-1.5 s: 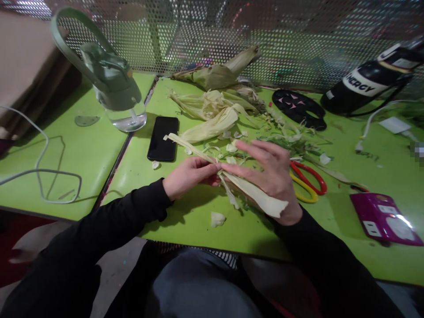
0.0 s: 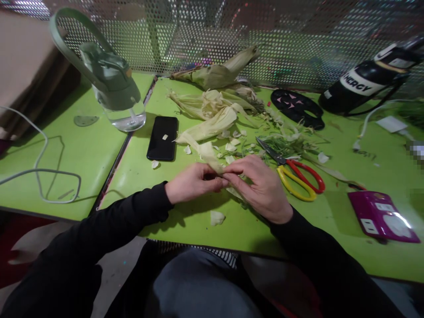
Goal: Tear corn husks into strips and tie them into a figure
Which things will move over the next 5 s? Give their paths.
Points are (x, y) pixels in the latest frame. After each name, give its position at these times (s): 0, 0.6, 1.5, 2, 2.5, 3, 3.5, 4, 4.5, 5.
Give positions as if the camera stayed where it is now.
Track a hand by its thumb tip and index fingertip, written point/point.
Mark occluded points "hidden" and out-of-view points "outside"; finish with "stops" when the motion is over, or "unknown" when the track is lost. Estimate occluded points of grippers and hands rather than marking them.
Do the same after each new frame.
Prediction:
knotted bundle of pale corn husk strips: (222, 173) (225, 174) (233, 178) (219, 177) (218, 180) (223, 175) (225, 172) (229, 173) (229, 172) (225, 173)
left hand: (229, 183)/(227, 186) (231, 181)/(229, 186) (244, 188)/(231, 192) (224, 189)/(219, 189) (233, 190)/(221, 192) (235, 184)/(223, 183) (233, 181)/(223, 184) (232, 174)/(224, 187) (228, 173)/(221, 180) (223, 172)/(225, 175)
right hand: (225, 173)/(221, 174) (224, 171)/(219, 177) (233, 172)/(234, 170) (225, 180)/(218, 179) (224, 189)/(216, 193) (227, 174)/(219, 172) (228, 170)/(227, 170) (233, 167)/(229, 166) (231, 172)/(233, 178) (228, 172)/(227, 176)

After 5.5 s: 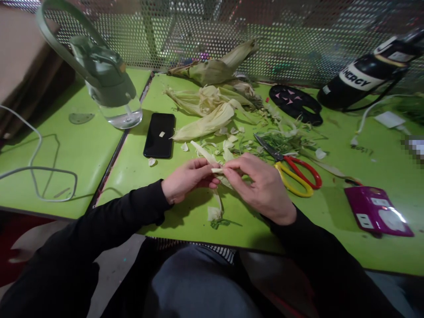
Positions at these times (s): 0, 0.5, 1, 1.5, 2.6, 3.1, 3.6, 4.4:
knotted bundle of pale corn husk strips: (221, 170) (223, 170) (222, 171) (224, 167) (236, 156) (228, 164) (232, 172) (233, 177)
left hand: (218, 165)/(219, 169) (222, 166)/(220, 170) (217, 174)/(223, 165) (224, 171)/(223, 163) (224, 188)/(229, 170) (233, 165)/(227, 163) (234, 171)/(231, 175) (244, 183)/(238, 195)
right hand: (225, 169)/(223, 174) (229, 171)/(229, 179) (229, 171)/(229, 179) (221, 173)/(227, 161) (232, 162)/(238, 151) (232, 161)/(234, 158) (224, 170)/(228, 164) (239, 153)/(236, 161)

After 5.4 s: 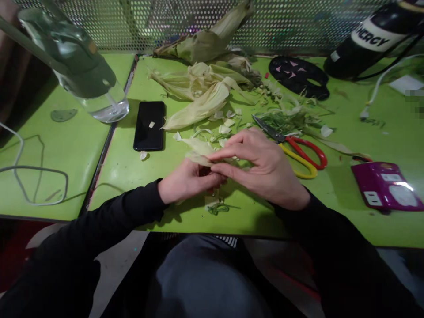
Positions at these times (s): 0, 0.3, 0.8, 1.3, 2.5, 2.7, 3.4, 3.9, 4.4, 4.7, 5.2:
knotted bundle of pale corn husk strips: (219, 169) (223, 171) (235, 184) (224, 167) (215, 149) (215, 150) (224, 170) (225, 168) (217, 160) (222, 159) (223, 169)
left hand: (229, 176)/(224, 182) (229, 180)/(229, 182) (247, 193)/(242, 197) (232, 163)/(232, 180) (221, 148)/(227, 145) (224, 151)/(225, 150) (228, 174)/(235, 180) (231, 176)/(234, 176) (221, 164)/(214, 176) (218, 160)/(220, 171) (231, 173)/(222, 175)
right hand: (214, 164)/(211, 157) (215, 157)/(214, 160) (213, 152)/(220, 159) (217, 155)/(223, 163) (206, 180)/(219, 193) (226, 151)/(220, 162) (226, 147)/(229, 151) (231, 141)/(234, 147) (214, 160)/(223, 159) (223, 147)/(227, 151) (230, 142)/(225, 152)

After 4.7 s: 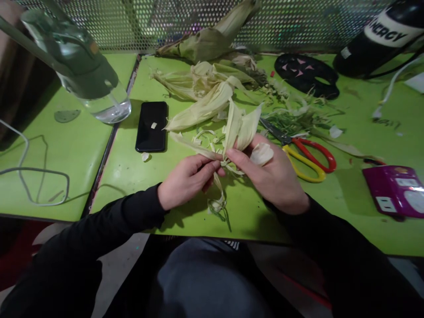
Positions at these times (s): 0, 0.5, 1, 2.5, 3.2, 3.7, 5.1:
knotted bundle of pale corn husk strips: (225, 162) (226, 172) (226, 171) (216, 154) (222, 158) (223, 162) (226, 162)
left hand: (221, 162)/(222, 173) (234, 176)/(225, 178) (234, 178)/(209, 182) (211, 148)/(221, 157) (226, 158)/(222, 170) (227, 162)/(225, 170) (231, 157)/(226, 170)
right hand: (226, 149)/(231, 154) (234, 145)/(228, 154) (243, 140)/(231, 153) (224, 160)/(225, 160) (219, 160)/(215, 157) (227, 146)/(229, 151) (229, 150)/(229, 153)

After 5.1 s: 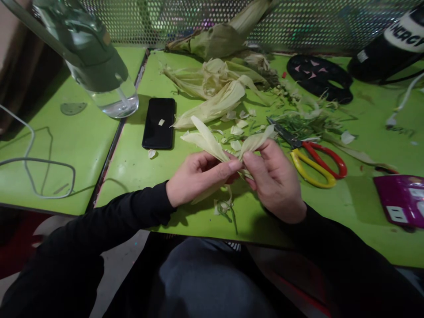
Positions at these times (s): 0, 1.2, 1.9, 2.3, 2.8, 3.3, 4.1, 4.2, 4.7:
knotted bundle of pale corn husk strips: (238, 163) (237, 163) (236, 165) (235, 167) (232, 158) (220, 151) (231, 154) (231, 154) (222, 152)
left hand: (246, 159)/(238, 173) (248, 167)/(241, 169) (247, 162)/(235, 170) (246, 172)/(233, 169) (230, 156)/(232, 157) (228, 142)/(222, 148) (240, 164)/(231, 153) (239, 162)/(231, 154) (224, 149)/(218, 146)
right hand: (242, 151)/(240, 155) (242, 150)/(239, 157) (243, 153)/(238, 151) (246, 155)/(239, 158) (249, 146)/(240, 146) (226, 172)/(214, 168) (235, 155)/(235, 153) (233, 155)/(234, 153) (230, 165)/(228, 165)

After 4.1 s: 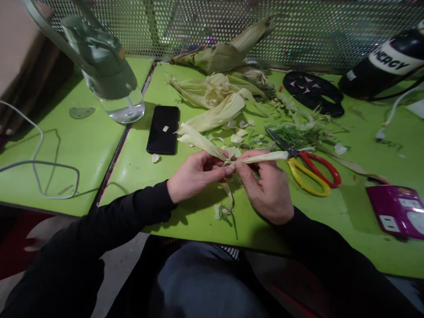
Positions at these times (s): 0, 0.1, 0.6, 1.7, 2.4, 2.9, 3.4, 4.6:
knotted bundle of pale corn husk strips: (231, 162) (231, 161) (223, 159) (231, 159) (225, 166) (231, 165) (240, 182) (230, 175)
left hand: (240, 170)/(232, 161) (239, 169)/(231, 161) (225, 156)/(219, 153) (238, 161)/(231, 162) (238, 177)/(229, 174) (244, 170)/(232, 179) (242, 192)/(233, 197) (240, 178)/(232, 186)
right hand: (235, 162)/(235, 160) (233, 162)/(235, 160) (230, 171)/(229, 171) (235, 161)/(240, 161) (229, 168)/(222, 164) (239, 166)/(226, 155) (238, 161)/(231, 171) (236, 174)/(221, 169)

